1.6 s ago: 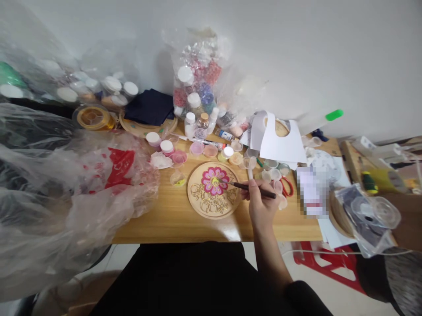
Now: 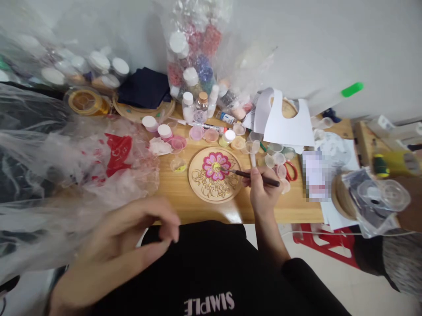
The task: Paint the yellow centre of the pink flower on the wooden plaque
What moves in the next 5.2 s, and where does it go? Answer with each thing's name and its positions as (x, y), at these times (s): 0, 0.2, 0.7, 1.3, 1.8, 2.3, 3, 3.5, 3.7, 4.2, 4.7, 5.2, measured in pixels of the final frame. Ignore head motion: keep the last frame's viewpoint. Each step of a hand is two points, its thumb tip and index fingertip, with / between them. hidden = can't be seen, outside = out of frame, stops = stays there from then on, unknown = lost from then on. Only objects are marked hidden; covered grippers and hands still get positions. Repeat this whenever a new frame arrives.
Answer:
dark-handled palette knife: (251, 176) (251, 176) (248, 168) (245, 173) stops
left hand: (171, 237)/(177, 221) (188, 206)/(193, 200) (175, 185)/(181, 186) stops
right hand: (253, 168)/(247, 178) (253, 169)/(246, 178) (238, 160)/(236, 169) (236, 162)/(231, 173) (233, 164)/(228, 172) (235, 163)/(230, 171) (235, 164)/(230, 173) (238, 162)/(231, 169) (239, 162)/(233, 171) (238, 161)/(232, 171) stops

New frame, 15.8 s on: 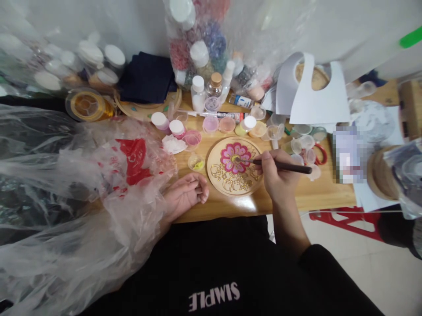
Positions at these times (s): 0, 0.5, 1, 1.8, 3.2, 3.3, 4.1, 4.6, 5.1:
dark-handled palette knife: (274, 164) (278, 165) (277, 164) (289, 168) (281, 167) (277, 165) stops
right hand: (265, 153)/(257, 164) (266, 152)/(257, 164) (267, 150)/(260, 164) (273, 153)/(266, 166) (269, 154)/(262, 165) (267, 154)/(260, 165) stops

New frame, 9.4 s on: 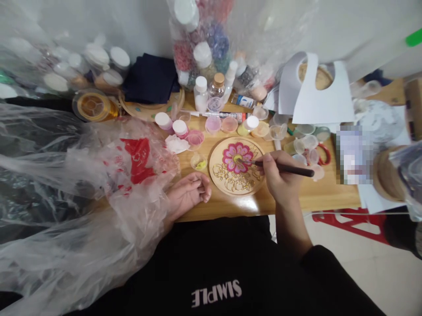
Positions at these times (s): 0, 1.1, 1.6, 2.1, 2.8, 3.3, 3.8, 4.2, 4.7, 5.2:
dark-handled palette knife: (276, 166) (279, 165) (333, 225) (324, 192) (316, 165) (299, 154) (293, 168) (283, 169) stops
small clear cup of yellow pigment: (199, 162) (198, 164) (233, 185) (292, 258) (274, 170) (250, 153) (225, 146) stops
left hand: (202, 183)/(206, 184) (207, 171)/(196, 161) (225, 181)/(226, 176) (257, 219)/(287, 230) (252, 165)/(268, 158) (238, 156)/(247, 144) (216, 151)/(219, 139) (218, 152)/(219, 139) (218, 154)/(221, 140) (220, 155)/(223, 141)
right hand: (266, 155)/(257, 164) (266, 149)/(256, 162) (307, 206)/(290, 213) unknown

